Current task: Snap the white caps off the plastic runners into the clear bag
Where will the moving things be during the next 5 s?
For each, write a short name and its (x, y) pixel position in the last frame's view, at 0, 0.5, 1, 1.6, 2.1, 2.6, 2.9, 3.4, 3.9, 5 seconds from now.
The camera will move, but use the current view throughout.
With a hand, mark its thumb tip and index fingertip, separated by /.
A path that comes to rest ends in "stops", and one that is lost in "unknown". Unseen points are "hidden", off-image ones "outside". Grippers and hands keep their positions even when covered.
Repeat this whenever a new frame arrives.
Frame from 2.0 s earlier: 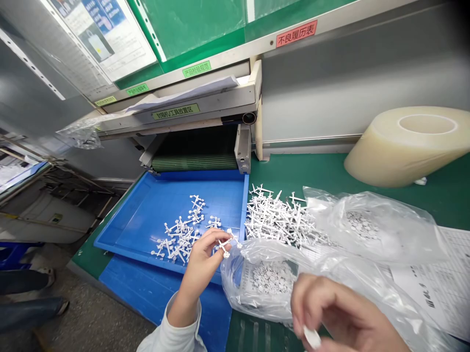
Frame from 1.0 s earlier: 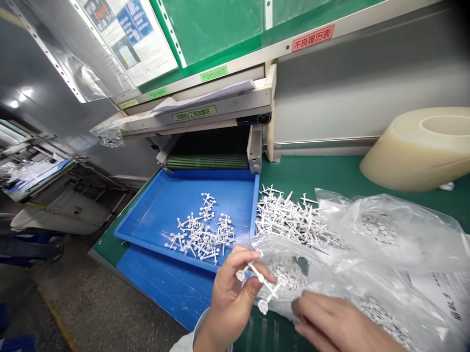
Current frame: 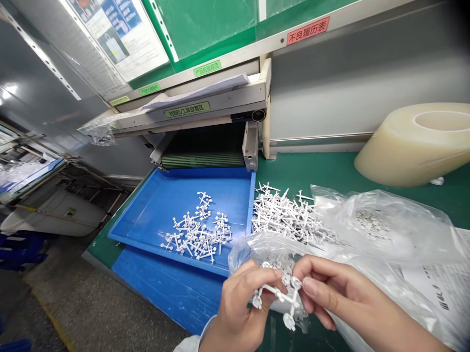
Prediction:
white plastic runner with caps: (278, 292) (280, 279) (277, 271) (278, 284) (260, 272) (264, 279) (268, 280) (279, 292) (272, 275) hidden
left hand: (277, 294)/(287, 279) (276, 285)/(278, 267) (270, 274)/(276, 263) (273, 293)/(280, 283) (251, 270)/(251, 250) (261, 277)/(262, 264) (264, 278)/(267, 269) (267, 282)/(280, 278) (266, 275)/(276, 277) (267, 213)/(277, 212)
right hand: (293, 278)/(297, 299) (300, 279)/(297, 287) (285, 286)/(294, 310) (288, 285)/(301, 322) (299, 285)/(300, 305) (281, 269)/(278, 280) (282, 267)/(300, 292) (284, 271)/(292, 288) (291, 268)/(292, 278) (334, 267)/(347, 293)

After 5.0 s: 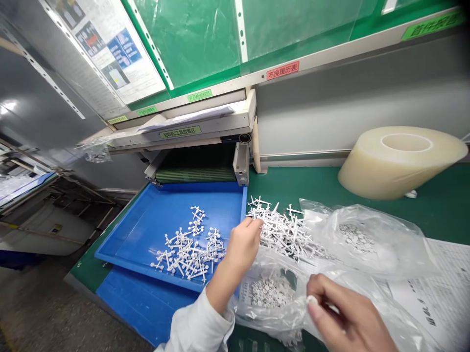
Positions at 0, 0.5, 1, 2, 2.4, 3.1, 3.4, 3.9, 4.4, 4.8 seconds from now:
white plastic runner with caps: hidden hidden (211, 226) (227, 245) (299, 310) (292, 311) (297, 329) (281, 289) (294, 312) (275, 286)
left hand: (257, 229)/(267, 228) (225, 220)/(223, 216) (214, 227)/(214, 224) (216, 245)/(215, 240) (262, 285)/(273, 284) (304, 314)/(315, 320) (299, 315)/(317, 319) (285, 289)/(295, 294) (282, 302)/(295, 290) (274, 286)/(281, 289)

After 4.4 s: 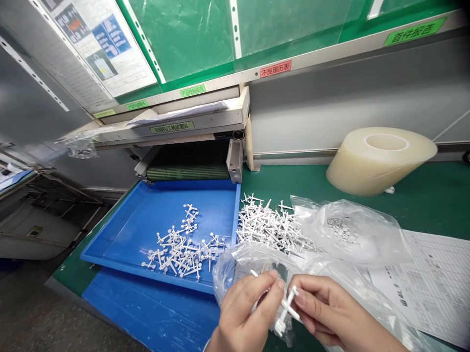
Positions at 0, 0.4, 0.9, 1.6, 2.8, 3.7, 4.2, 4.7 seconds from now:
white plastic runner with caps: (283, 301) (265, 278) (285, 288) (273, 278) hidden hidden hidden hidden
white plastic runner with caps: hidden hidden hidden hidden hidden (208, 237) (209, 247) (213, 257)
left hand: (272, 292)/(284, 280) (265, 278)/(271, 281) (288, 286)/(293, 290) (276, 277)/(276, 287) (228, 224)/(225, 219) (199, 235)/(202, 237) (207, 253)/(208, 252) (216, 259)/(217, 263)
right hand: (284, 290)/(295, 317) (340, 242)/(351, 257) (302, 276)/(302, 288) (299, 282)/(296, 295) (262, 277)/(256, 281) (271, 296)/(277, 310) (270, 296)/(278, 310) (269, 293)/(289, 306)

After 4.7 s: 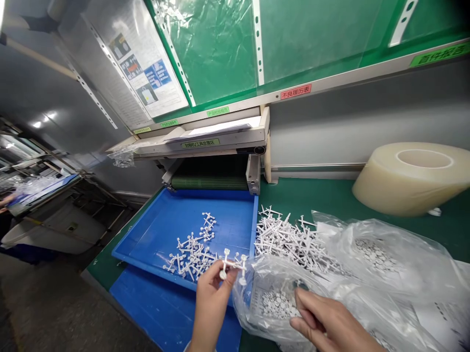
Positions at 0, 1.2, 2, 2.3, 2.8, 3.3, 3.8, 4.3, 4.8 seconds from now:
white plastic runner with caps: (234, 265) (305, 349) (297, 301) (302, 324) (280, 299) (281, 299) (275, 289) (300, 308) (324, 343)
left hand: (238, 267)/(238, 272) (304, 335)/(316, 345) (306, 306)/(310, 328) (296, 309)/(305, 310) (272, 297)/(282, 296) (271, 296)/(283, 297) (277, 296)/(284, 291) (301, 306)/(312, 315) (324, 342)/outside
right hand: (292, 309)/(315, 326) (306, 311)/(319, 339) (309, 321)/outside (309, 313)/outside (388, 286)/(376, 289) (392, 290)/(375, 292) (408, 259)/(435, 286) (361, 245)/(364, 249) (329, 319)/(341, 343)

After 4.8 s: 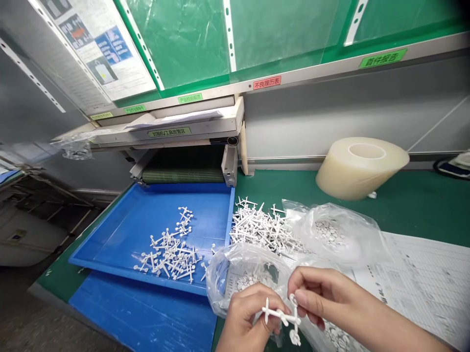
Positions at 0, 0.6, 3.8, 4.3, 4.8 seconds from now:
white plastic runner with caps: hidden hidden (192, 160) (206, 208) (219, 241)
left hand: (281, 314)/(292, 321) (269, 312)/(283, 317) (194, 163)/(194, 164) (211, 212)/(213, 213) (222, 241)/(227, 244)

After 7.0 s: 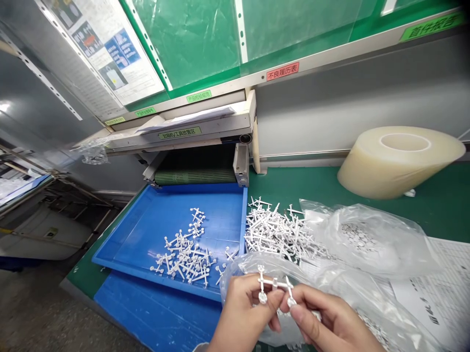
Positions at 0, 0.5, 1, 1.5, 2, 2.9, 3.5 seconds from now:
white plastic runner with caps: (275, 285) (283, 305) (261, 282) (259, 291) (261, 295) (271, 306) (270, 286)
left hand: (281, 290)/(287, 308) (267, 295)/(280, 286) (257, 280)/(263, 283) (258, 293)/(263, 295) (260, 296)/(265, 300) (263, 300)/(276, 307) (269, 287)/(272, 296)
right hand: (284, 301)/(287, 326) (290, 301)/(303, 340) unknown

